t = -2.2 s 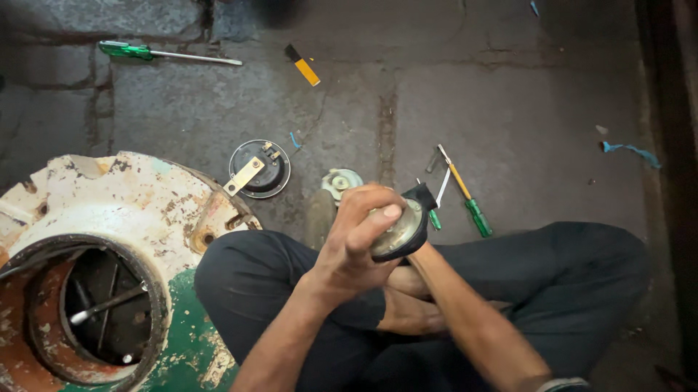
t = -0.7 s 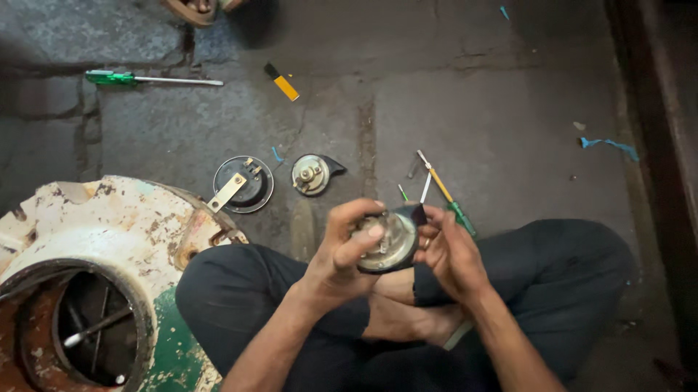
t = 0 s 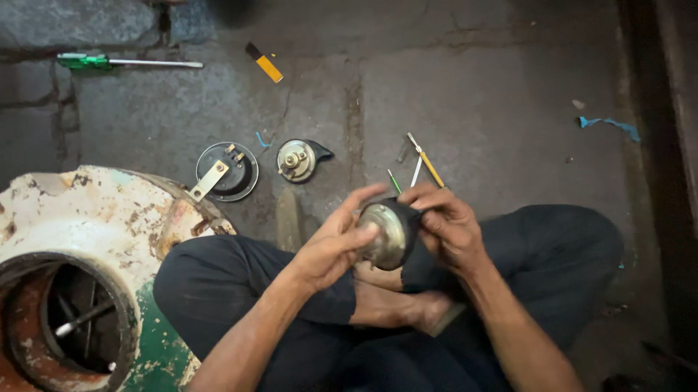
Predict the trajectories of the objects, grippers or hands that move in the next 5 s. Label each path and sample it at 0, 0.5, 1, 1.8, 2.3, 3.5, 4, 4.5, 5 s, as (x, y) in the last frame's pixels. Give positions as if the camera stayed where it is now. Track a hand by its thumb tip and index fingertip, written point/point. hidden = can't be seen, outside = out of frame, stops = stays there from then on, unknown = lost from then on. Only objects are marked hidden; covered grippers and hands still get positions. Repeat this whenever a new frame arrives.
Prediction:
silver and black snail horn: (387, 233) (371, 228) (367, 228) (359, 221) (361, 220) (366, 222) (373, 232) (370, 229) (374, 225)
small silver wrench: (417, 171) (417, 171) (412, 171) (420, 180) (426, 185) (393, 199) (384, 198) (395, 214) (402, 205)
small green screwdriver: (395, 183) (395, 183) (395, 183) (395, 183) (418, 209) (422, 196) stops
left hand: (377, 229)/(386, 187) (381, 238)/(371, 201) (379, 239)/(363, 203) (372, 231)/(357, 197) (373, 230)/(356, 198) (379, 235)/(361, 198) (378, 248)/(373, 212) (380, 241)/(367, 210) (392, 235)/(366, 205)
right hand: (426, 218)/(418, 208) (429, 178)/(436, 173) (419, 182)/(424, 167) (402, 209)/(402, 197) (427, 181)/(429, 179) (407, 191)/(421, 168) (395, 190)/(403, 161) (411, 197)/(432, 175) (417, 196)/(438, 180)

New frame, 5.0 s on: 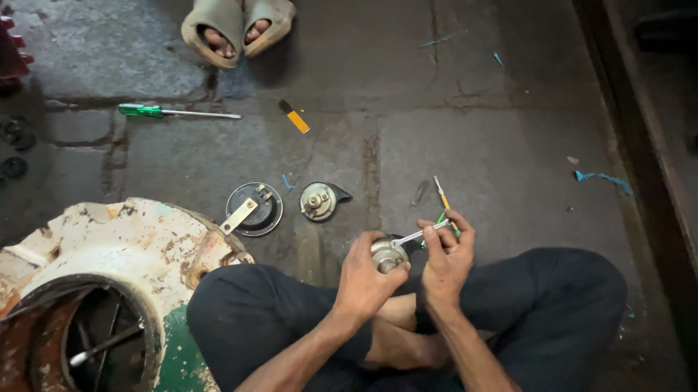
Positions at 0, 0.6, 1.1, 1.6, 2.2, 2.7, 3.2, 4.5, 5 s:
silver and black snail horn: (388, 256) (390, 260) (392, 262) (379, 237) (387, 233) stops
small silver wrench: (420, 233) (420, 236) (401, 224) (401, 241) (403, 233) (401, 231) (403, 230) (407, 223) (406, 225)
left hand: (406, 266)/(381, 237) (407, 271)/(383, 240) (404, 275)/(388, 241) (388, 244)/(374, 224) (388, 244)/(386, 223) (388, 243)/(383, 221) stops
right hand: (429, 231)/(448, 217) (429, 230)/(446, 214) (403, 219)/(403, 190) (394, 247)/(391, 246) (400, 233)/(395, 232) (399, 231)/(394, 232) (399, 228)/(393, 228) (400, 225)/(393, 228) (400, 222)/(394, 226)

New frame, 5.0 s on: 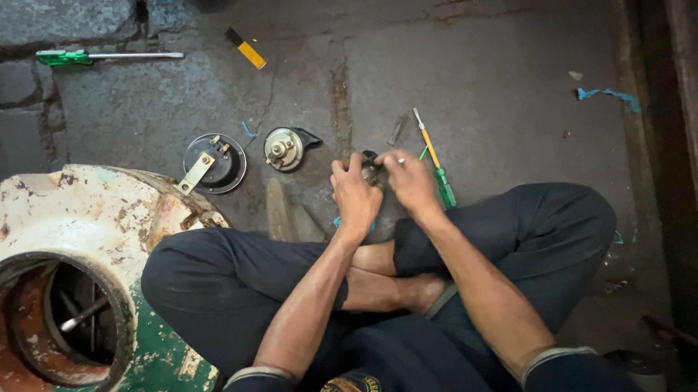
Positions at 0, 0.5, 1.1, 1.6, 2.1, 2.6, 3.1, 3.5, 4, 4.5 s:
small silver wrench: (395, 161) (389, 167) (391, 166) (391, 169) (395, 164) (400, 152) (409, 144) (409, 143) (410, 144) (417, 141)
left hand: (375, 184)/(366, 157) (379, 181)/(366, 158) (376, 178)/(359, 155) (375, 174)/(346, 160) (376, 183)/(363, 158) (352, 159)/(352, 150) (363, 167)/(368, 152) (363, 166)/(366, 151) (363, 165)/(373, 156) (373, 168)/(361, 157)
right hand: (388, 159)/(382, 164) (386, 162)/(380, 166) (388, 165)/(385, 170) (388, 171)/(385, 181) (396, 161)/(390, 165) (408, 142)/(408, 126) (422, 140)/(432, 131) (423, 137)/(434, 130) (420, 140)/(433, 132) (425, 128)/(423, 122)

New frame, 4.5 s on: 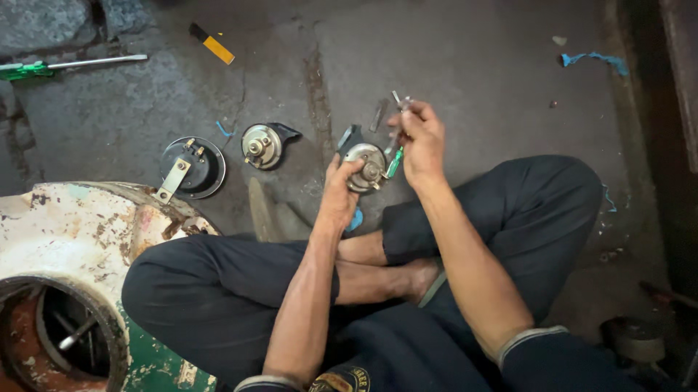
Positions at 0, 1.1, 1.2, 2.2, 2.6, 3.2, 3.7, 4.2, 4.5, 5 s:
silver and black snail horn: (363, 166) (357, 163) (354, 161) (357, 162) (352, 160) (354, 160) (349, 173) (351, 182) (348, 176) (332, 159)
small silver wrench: (397, 131) (388, 143) (406, 128) (389, 144) (386, 137) (389, 139) (399, 134) (395, 135) (393, 128) (385, 135)
left hand: (355, 163)/(343, 151) (362, 171)/(344, 146) (363, 170)/(338, 141) (368, 172)/(341, 143) (364, 172)/(348, 148) (366, 174)/(348, 147) (346, 156)/(339, 152) (343, 155)/(349, 180) (337, 150)/(348, 166) (317, 159)/(325, 145)
right hand: (404, 116)/(402, 110) (384, 143)/(379, 152) (387, 140)/(379, 149) (382, 142)/(376, 152) (381, 145)/(376, 155) (380, 146)/(375, 154) (388, 136)/(383, 143) (387, 134)/(385, 143) (392, 131)/(384, 137) (392, 126)/(394, 121)

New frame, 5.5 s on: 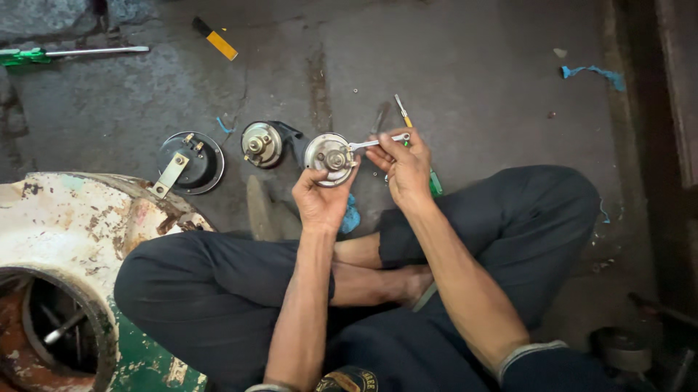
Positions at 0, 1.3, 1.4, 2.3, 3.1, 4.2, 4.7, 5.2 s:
silver and black snail horn: (328, 159) (313, 160) (314, 163) (364, 190) (330, 170) (360, 178) stops
small silver wrench: (378, 142) (352, 163) (350, 169) (398, 173) (371, 169) (401, 143) (393, 161) (396, 153)
left hand: (322, 173)/(327, 144) (265, 165)/(298, 138) (268, 161)/(297, 138) (342, 148)/(372, 162) (289, 158)/(321, 144) (323, 159)/(361, 148) (321, 162)/(355, 146) (324, 160)/(362, 153)
right hand: (385, 137)/(390, 135) (362, 168)/(369, 187) (357, 172)/(363, 196) (400, 151)/(404, 152) (386, 179)/(381, 187) (403, 137)/(402, 118) (382, 176)/(389, 162) (389, 160)/(396, 152)

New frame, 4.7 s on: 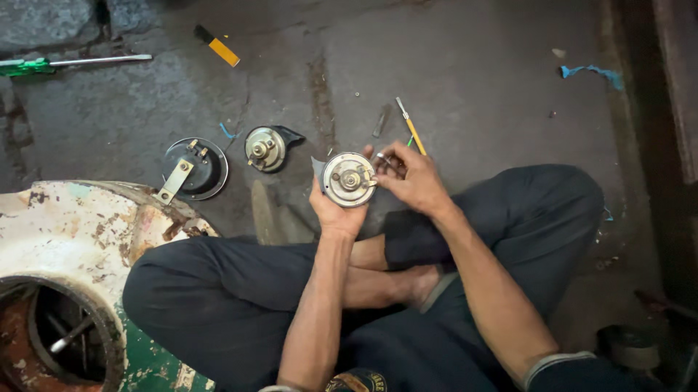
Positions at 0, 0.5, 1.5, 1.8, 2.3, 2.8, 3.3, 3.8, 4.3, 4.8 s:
silver and black snail horn: (349, 179) (353, 180) (353, 182) (354, 181) (345, 169) (335, 162) (344, 165) (340, 164) (335, 166) (331, 161)
small silver wrench: (387, 162) (391, 154) (381, 169) (382, 169) (391, 157) (395, 155) (375, 167) (370, 169) (370, 174) (375, 171)
left hand: (316, 165)/(349, 149) (319, 163)/(356, 155) (328, 167)/(359, 159) (330, 169)/(361, 160) (315, 166)/(342, 151) (297, 157)/(318, 142) (316, 156)/(332, 151) (311, 158)/(328, 152) (299, 163)/(331, 151) (291, 156)/(318, 142)
right hand: (377, 178)/(384, 163) (384, 161)/(391, 154) (381, 187)/(377, 166) (382, 186)/(377, 166) (384, 171)/(384, 153) (391, 160)/(388, 149) (380, 166)/(378, 159) (373, 172)/(370, 164) (388, 177)/(385, 171) (392, 179)/(386, 175)

